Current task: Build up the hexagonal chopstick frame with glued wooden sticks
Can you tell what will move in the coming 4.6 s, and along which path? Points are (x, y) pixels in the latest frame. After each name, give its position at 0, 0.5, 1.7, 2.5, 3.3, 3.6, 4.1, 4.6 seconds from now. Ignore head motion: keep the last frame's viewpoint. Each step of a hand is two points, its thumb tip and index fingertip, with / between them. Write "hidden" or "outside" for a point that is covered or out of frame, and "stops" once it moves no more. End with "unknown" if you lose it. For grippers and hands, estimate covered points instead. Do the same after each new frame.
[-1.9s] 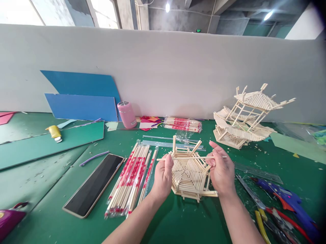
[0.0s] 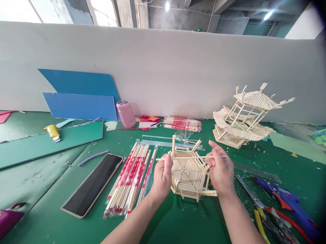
left hand: (169, 154)/(170, 170) (169, 155)/(170, 171) (169, 155)/(170, 170) (161, 156)/(169, 170) (169, 154)/(168, 170) (168, 155)/(168, 171) (167, 155)/(169, 170) (161, 159)/(173, 157)
right hand: (213, 149)/(211, 142) (214, 149)/(211, 142) (213, 149)/(211, 142) (214, 149)/(210, 143) (214, 148)/(210, 142) (214, 149)/(211, 143) (214, 149)/(211, 143) (226, 152)/(212, 145)

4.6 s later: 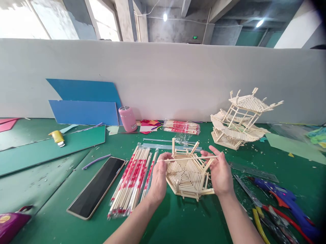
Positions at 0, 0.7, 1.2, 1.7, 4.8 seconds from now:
left hand: (162, 160)/(173, 159) outside outside (156, 186)/(158, 174) (174, 219)/(180, 195)
right hand: (222, 153)/(210, 147) outside/(220, 232) unknown

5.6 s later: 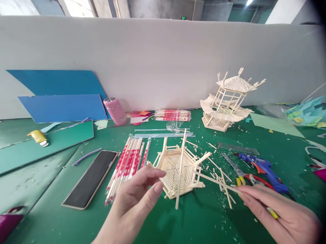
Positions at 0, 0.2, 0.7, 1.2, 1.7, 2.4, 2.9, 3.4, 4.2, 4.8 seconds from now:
long wooden chopstick: hidden (222, 185) (219, 188) (212, 189) (204, 192) (194, 191) (211, 184) (227, 177) (205, 185) (202, 185)
left hand: (161, 184)/(165, 176) (174, 179)/(178, 174) (179, 174)/(187, 185) (150, 187)/(156, 185) (149, 175)/(151, 161) (157, 176)/(159, 163) (152, 181)/(151, 165) unknown

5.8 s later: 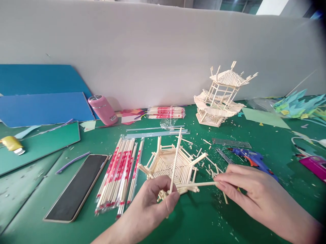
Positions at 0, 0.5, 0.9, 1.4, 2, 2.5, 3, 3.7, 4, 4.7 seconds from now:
long wooden chopstick: (200, 184) (200, 185) (203, 187) (202, 190) (202, 192) (202, 195) (223, 200) (215, 218) stops
red and yellow handled scissors: (242, 174) (242, 174) (242, 174) (242, 174) (242, 174) (242, 174) (242, 174) (242, 174) (245, 178) (245, 204)
left hand: (180, 192)/(176, 204) (177, 184)/(180, 201) (174, 175)/(180, 197) (174, 164)/(181, 180) (181, 160)/(183, 179) (181, 161)/(182, 176) (164, 174)/(171, 173) unknown
right hand: (221, 187)/(216, 189) (222, 190)/(215, 189) (224, 199)/(214, 191) (222, 205)/(206, 195) (219, 205)/(201, 189) (214, 205)/(196, 188) (233, 215)/(223, 190) (254, 193)/(252, 183) (256, 192)/(254, 180) (251, 217)/(248, 187)

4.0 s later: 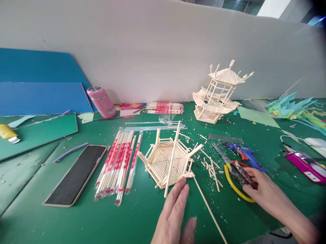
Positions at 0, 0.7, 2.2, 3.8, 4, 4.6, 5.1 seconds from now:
red and yellow handled scissors: (236, 170) (236, 190) (226, 190) (226, 183) (230, 179) (238, 170) (244, 163)
left hand: (187, 216)/(189, 188) (193, 180)/(197, 168) (193, 182)/(196, 168) (195, 179)/(202, 178) (193, 179)/(199, 171) (192, 182)/(199, 169) (192, 180)/(195, 167)
right hand: (245, 182)/(244, 171) (239, 201)/(238, 175) (239, 215)/(233, 179) (236, 196)/(232, 181) unknown

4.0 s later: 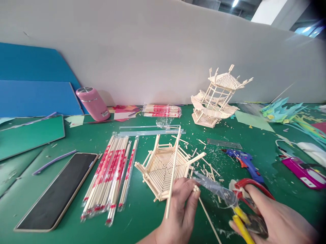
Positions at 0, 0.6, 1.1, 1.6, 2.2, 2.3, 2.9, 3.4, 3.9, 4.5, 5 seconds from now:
long wooden chopstick: (207, 214) (207, 214) (207, 214) (207, 214) (212, 209) (213, 207) (216, 205) (210, 202) (205, 199) (202, 199) (201, 198)
red and yellow handled scissors: (237, 195) (244, 184) (249, 175) (240, 178) (245, 182) stops
left hand: (196, 195)/(203, 186) (195, 198)/(203, 184) (194, 195)/(197, 179) (194, 197)/(196, 181) (186, 218)/(188, 189) (187, 213)/(190, 186) (188, 237)/(189, 207) (166, 180)/(169, 170) (179, 153)/(184, 162) (180, 154)/(184, 164) (178, 151)/(179, 165)

